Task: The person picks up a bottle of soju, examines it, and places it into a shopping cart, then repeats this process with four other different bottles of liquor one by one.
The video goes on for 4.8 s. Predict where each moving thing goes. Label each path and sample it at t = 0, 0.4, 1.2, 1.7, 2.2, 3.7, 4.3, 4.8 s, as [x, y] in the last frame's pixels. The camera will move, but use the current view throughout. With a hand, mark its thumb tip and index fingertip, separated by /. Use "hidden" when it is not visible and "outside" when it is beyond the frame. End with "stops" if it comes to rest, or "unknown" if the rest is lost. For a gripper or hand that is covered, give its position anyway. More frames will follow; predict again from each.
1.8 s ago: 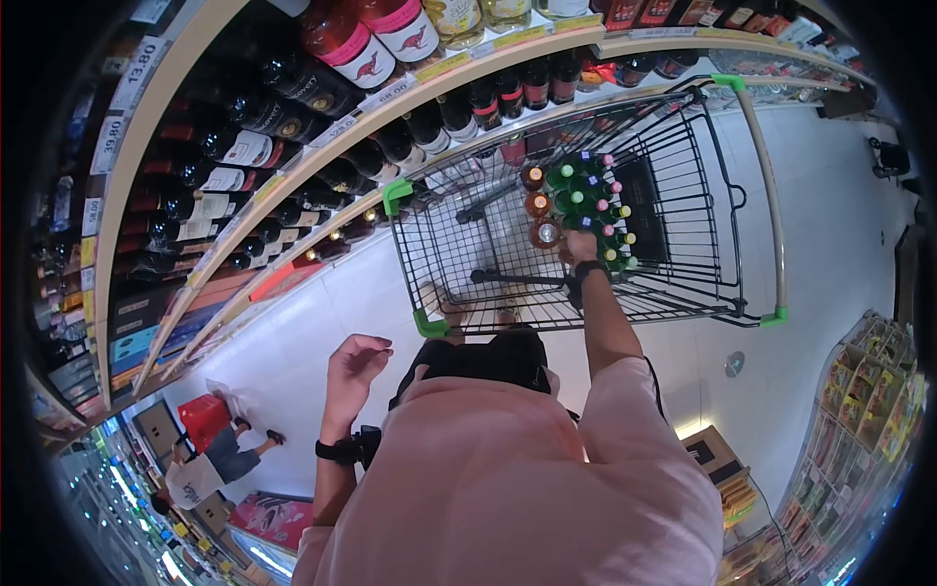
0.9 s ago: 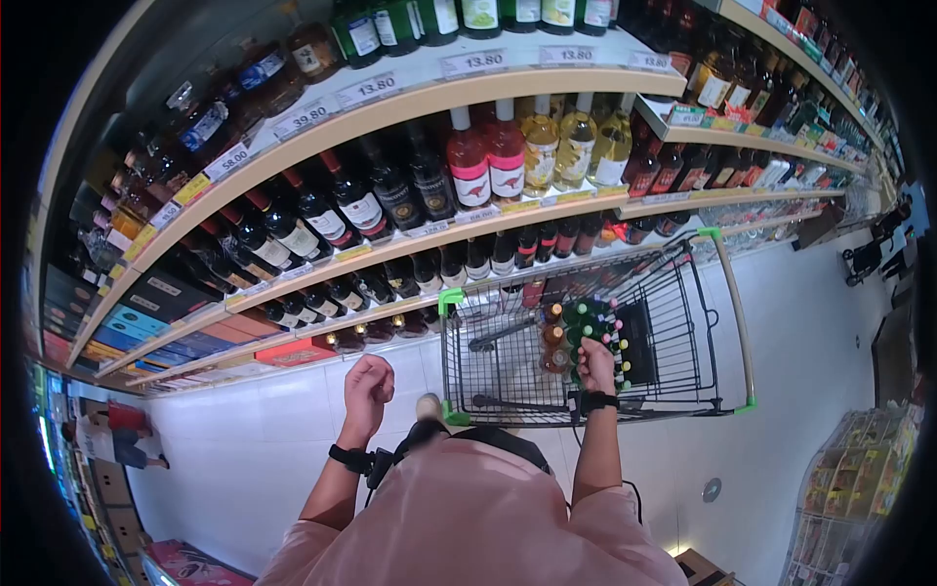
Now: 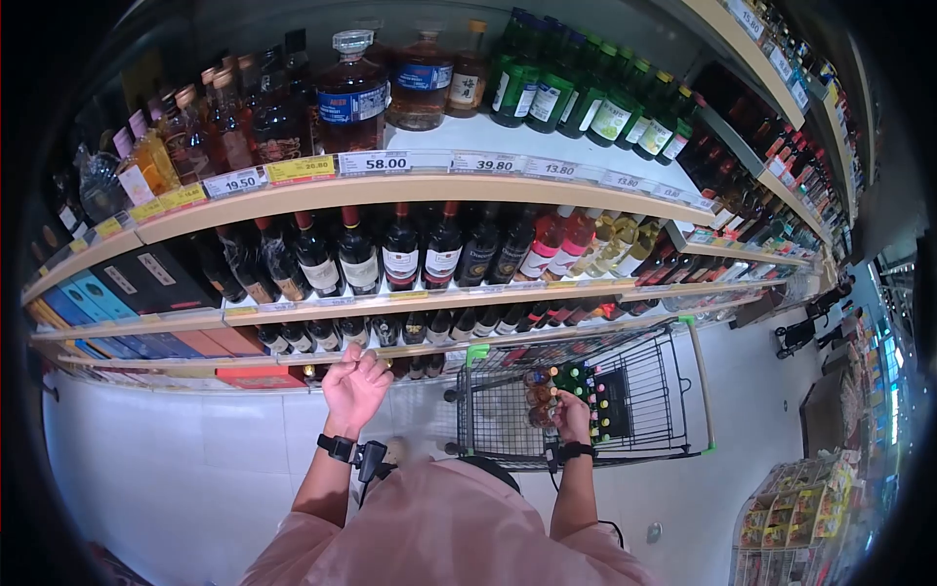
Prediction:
wide whisky bottle with blue label: [351, 97] [351, 97] [351, 97] [351, 97] [359, 97] [483, 134] [460, 206] [456, 230]
left hand: [351, 362]/[354, 358] [342, 353]/[342, 339] [290, 345]/[297, 340] [279, 364]/[287, 359] [272, 366]/[280, 359] [349, 217]/[437, 190] [369, 278]/[409, 209] [366, 297]/[409, 247]
right hand: [562, 394]/[561, 393] [530, 413]/[534, 404] [533, 241]/[535, 222] [327, 85]/[383, 32] [327, 46]/[363, 30] outside/[515, 15] [447, 79]/[457, 86] [479, 100]/[463, 100]

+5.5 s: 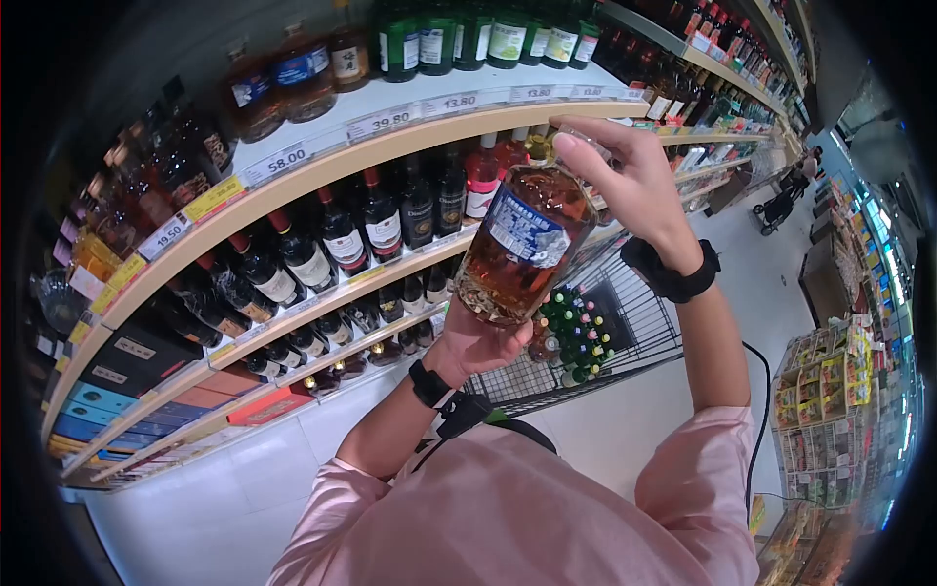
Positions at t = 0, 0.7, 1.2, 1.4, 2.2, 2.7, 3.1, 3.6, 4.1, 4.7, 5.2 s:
wide whisky bottle with blue label: [527, 237] [599, 270] [587, 293] [588, 296] [581, 351] [555, 378] [541, 383] stops
left hand: [470, 260]/[549, 288] [582, 274]/[618, 286] [602, 304]/[589, 284] [602, 304]/[592, 287] [533, 339]/[533, 341] [501, 351]/[501, 354] [496, 362]/[496, 366] [487, 369]/[490, 371] [485, 369]/[488, 370] [492, 339]/[497, 337] [475, 361]/[485, 373]
right hand: [560, 147]/[562, 127] [683, 219]/[669, 203] [655, 242]/[649, 231] [657, 249]/[647, 249] [611, 344]/[619, 331] [580, 368]/[590, 358] [566, 371]/[566, 369] [560, 371]/[563, 366] [559, 363]/[560, 361] [559, 344]/[558, 343] [538, 372]/[536, 365]

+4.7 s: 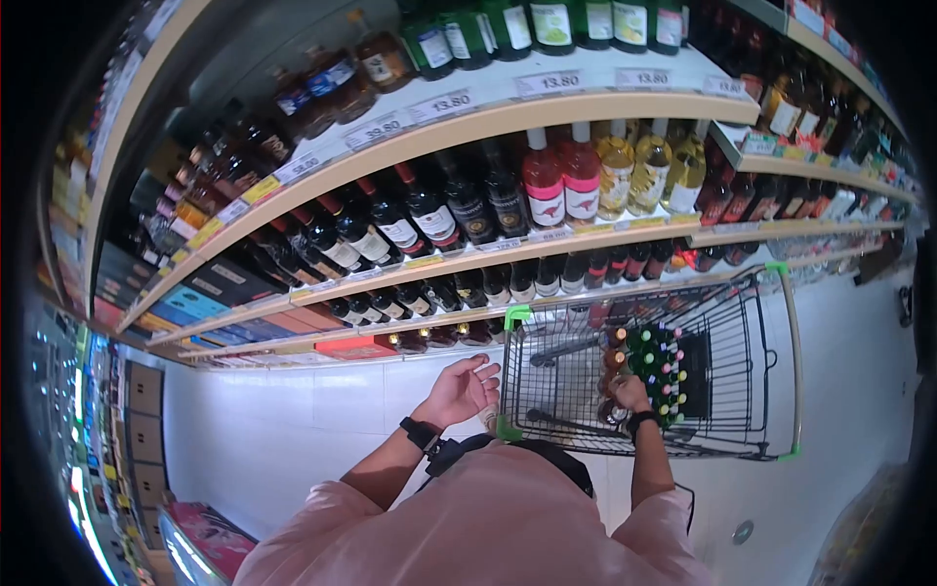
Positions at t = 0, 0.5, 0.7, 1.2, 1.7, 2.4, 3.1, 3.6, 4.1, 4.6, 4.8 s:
wire shopping cart with green corners: [647, 369] [647, 369] [647, 369] [647, 369] [636, 373] [615, 383] [591, 378] [578, 379] [561, 382] stops
left hand: [480, 359]/[485, 360] [450, 374]/[448, 390] [427, 391]/[416, 414] [323, 366]/[316, 384] [279, 364]/[291, 356] [265, 384]/[270, 378] [259, 306]/[270, 301] [250, 285]/[262, 283] [250, 278]/[255, 282] stops
right hand: [611, 388]/[614, 386] [576, 408]/[581, 401] [540, 422]/[548, 411] [483, 409]/[503, 412] [494, 410]/[517, 402] [475, 423]/[482, 414] [460, 415]/[468, 406] [445, 419]/[454, 410] [340, 279]/[347, 291] [202, 158]/[221, 131] [207, 148]/[230, 113]

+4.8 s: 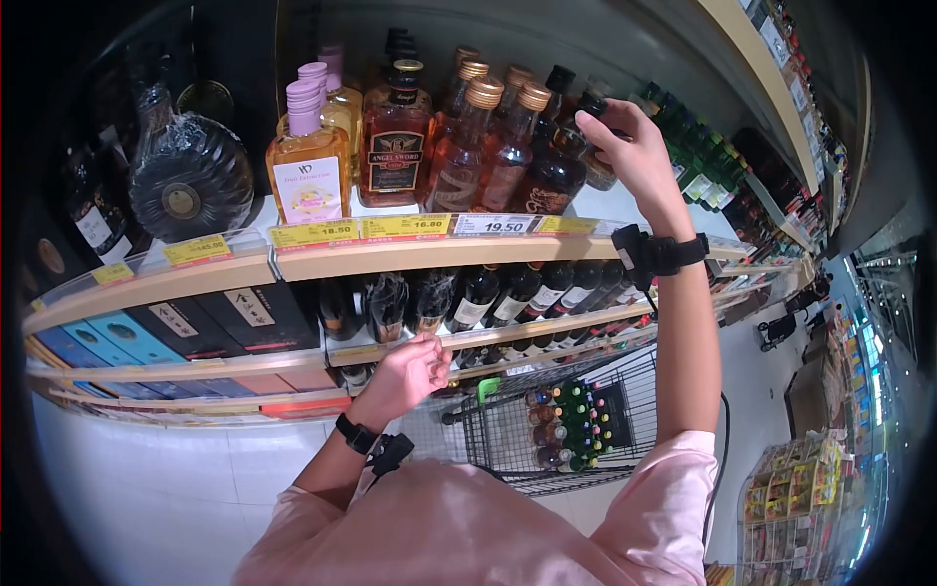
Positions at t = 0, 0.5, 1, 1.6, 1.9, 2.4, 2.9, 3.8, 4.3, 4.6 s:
dark liquor bottle with black cap and ornate label: [556, 170] [558, 166] [638, 175] [633, 279] [629, 280] [629, 310] [678, 365] [669, 446] [658, 454] [635, 455]
left hand: [432, 342]/[434, 349] [433, 349]/[439, 353] [459, 315]/[489, 315] [571, 301]/[605, 295] [555, 295]/[610, 317] [572, 319]/[614, 332] [634, 361]/[688, 400] [654, 478]/[656, 447] [587, 494]/[589, 466] [620, 478]/[609, 444]
right hand: [580, 118]/[602, 105] [567, 122]/[578, 118] [685, 105]/[684, 125] [673, 200]/[680, 189] [685, 218]/[682, 184] [670, 247]/[695, 226] [765, 317]/[754, 297] [729, 437]/[721, 434] [687, 445]/[693, 436] [685, 443]/[688, 442]

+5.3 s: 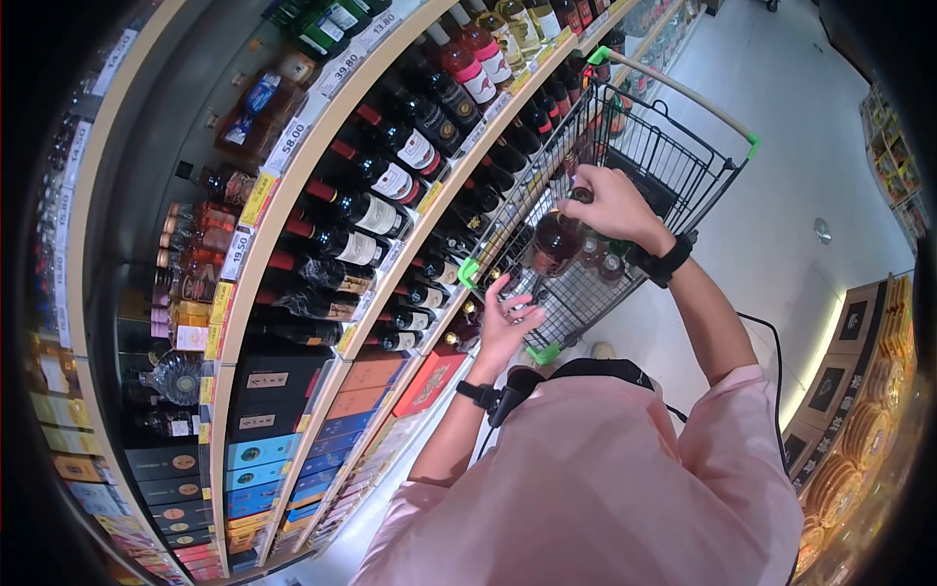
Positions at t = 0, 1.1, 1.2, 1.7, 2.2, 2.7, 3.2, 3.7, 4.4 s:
dark liquor bottle with black cap and ornate label: [558, 237] [556, 257] [554, 251] [549, 241] stops
left hand: [538, 313]/[510, 279] [437, 333]/[438, 326] [432, 330]/[434, 322] [416, 326]/[419, 318] [431, 318]/[436, 311] [476, 319]/[479, 311] [430, 348]/[435, 351] [382, 374]/[376, 367] [316, 393]/[316, 388]
right hand: [568, 207]/[584, 195] [550, 255]/[555, 248] [547, 250]/[552, 243] [543, 237]/[549, 229] [549, 284]/[551, 283] [579, 284]/[583, 280] [599, 285]/[599, 286] [591, 290]/[585, 294] [438, 225]/[441, 222]

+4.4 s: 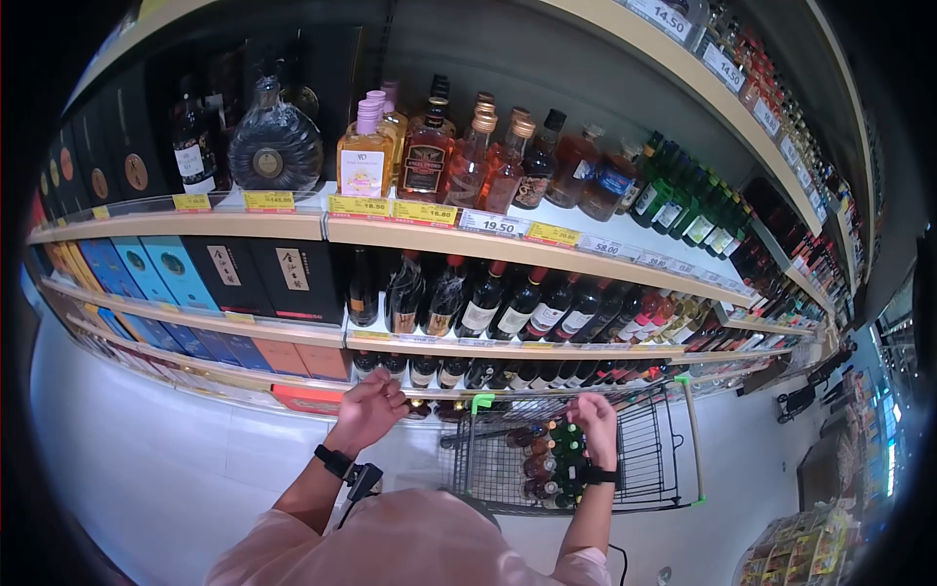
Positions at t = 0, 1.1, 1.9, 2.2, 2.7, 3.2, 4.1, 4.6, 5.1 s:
slim amber bottle with copper cap: [505, 171] [516, 173] [601, 411] [581, 474] [572, 474] [573, 460] [629, 436] [620, 435] [596, 446]
left hand: [379, 383]/[383, 378] [318, 398]/[321, 395] [392, 394]/[396, 394] [462, 394]/[465, 406] [533, 455]/[535, 457] [550, 477]/[556, 464] [617, 491]/[611, 465] [595, 454]/[615, 463] [577, 453]/[598, 483]
right hand: [582, 401]/[579, 397] [513, 151]/[529, 144] [617, 399]/[629, 401] [593, 468]/[604, 473] [599, 467]/[604, 475] [618, 451]/[617, 450] [686, 429]/[672, 412] [684, 425]/[671, 414] [660, 430]/[652, 427]

